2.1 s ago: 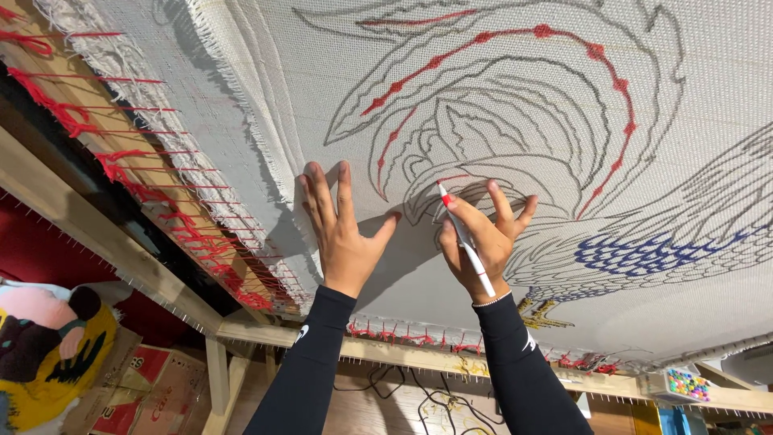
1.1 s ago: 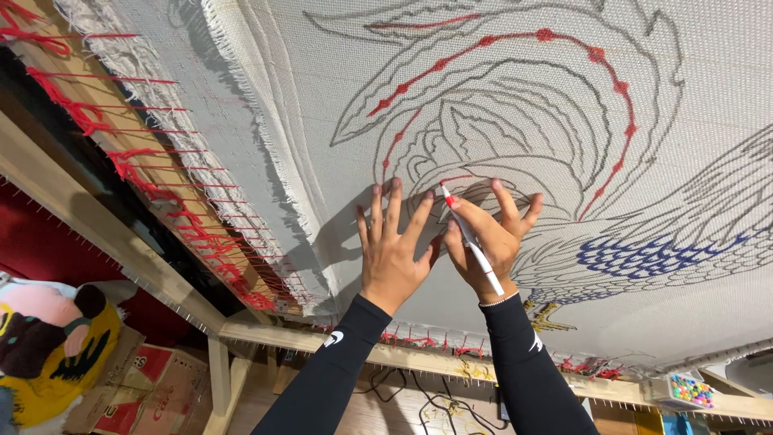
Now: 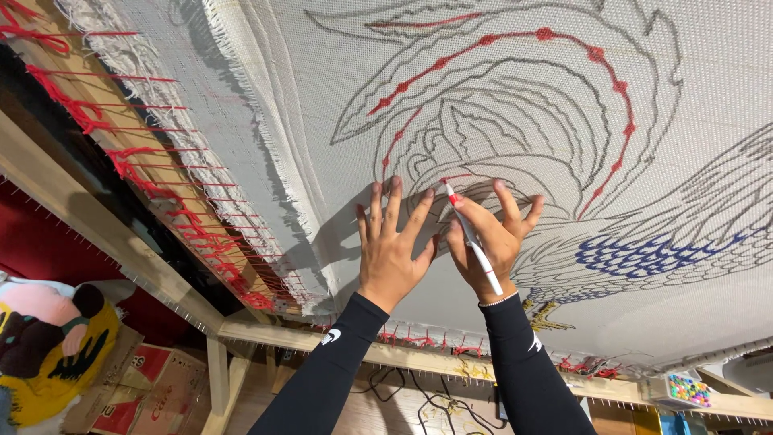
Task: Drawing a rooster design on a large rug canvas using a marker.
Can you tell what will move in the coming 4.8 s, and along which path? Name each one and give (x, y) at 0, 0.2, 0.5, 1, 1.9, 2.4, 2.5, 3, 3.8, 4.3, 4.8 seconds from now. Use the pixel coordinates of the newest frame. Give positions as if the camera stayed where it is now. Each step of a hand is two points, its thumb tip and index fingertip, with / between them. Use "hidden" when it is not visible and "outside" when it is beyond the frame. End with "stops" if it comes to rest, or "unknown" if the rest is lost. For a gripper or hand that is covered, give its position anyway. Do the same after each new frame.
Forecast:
white marker with red collar: (473, 238) (473, 238) (476, 237) (476, 238) (472, 239) (466, 241) (467, 241) (464, 242) (461, 243) stops
left hand: (433, 240)/(431, 192) (433, 240)/(431, 192) (434, 240)/(431, 194) (433, 240)/(430, 194) (428, 247)/(423, 200) (423, 252)/(418, 209) (423, 253)/(419, 208) (420, 255)/(406, 205) (419, 253)/(394, 202) stops
right hand: (455, 218)/(456, 202) (455, 217)/(456, 203) (455, 217)/(456, 203) (456, 215)/(458, 201) (451, 219)/(453, 203) (446, 222)/(448, 205) (446, 222)/(448, 206) (443, 223)/(445, 209) (441, 223)/(442, 211) stops

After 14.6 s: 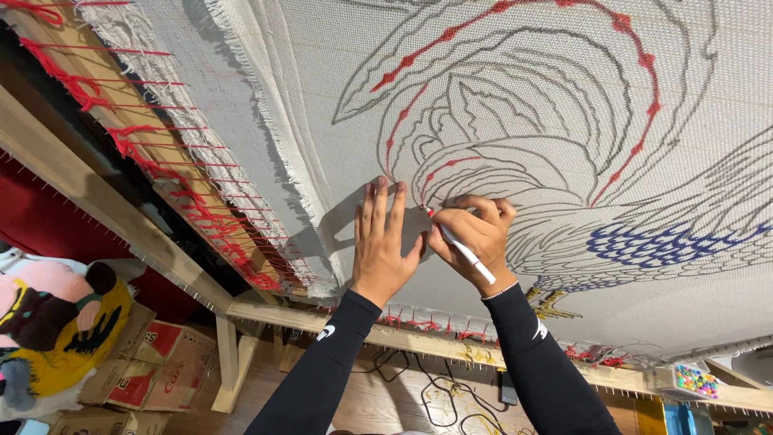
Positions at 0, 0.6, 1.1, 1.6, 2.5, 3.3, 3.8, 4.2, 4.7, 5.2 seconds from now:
white marker with red collar: (459, 244) (470, 238) (556, 258) (543, 266) (507, 247) (494, 247) (489, 249) (486, 251) (495, 247) (497, 246)
left hand: (420, 237)/(401, 185) (421, 238)/(401, 186) (424, 238)/(396, 190) (455, 258)/(448, 213) (447, 249)/(439, 206) stops
right hand: (433, 224)/(438, 218) (443, 214)/(448, 204) (539, 228)/(547, 220) (521, 236)/(533, 227) (487, 218)/(491, 208) (468, 221)/(471, 213) (464, 223)/(467, 215) (462, 225)/(466, 218) (473, 220)/(479, 211) (475, 217)/(478, 209)

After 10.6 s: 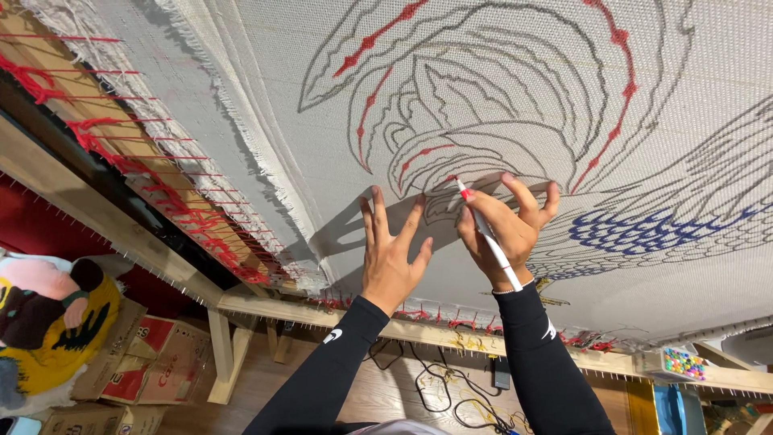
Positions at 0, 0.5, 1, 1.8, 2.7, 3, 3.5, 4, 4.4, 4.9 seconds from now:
white marker with red collar: (489, 236) (494, 235) (496, 233) (499, 235) (505, 234) stops
right hand: (467, 205)/(470, 196) (473, 205)/(478, 197) (475, 205)/(480, 195) (482, 204)/(489, 197) stops

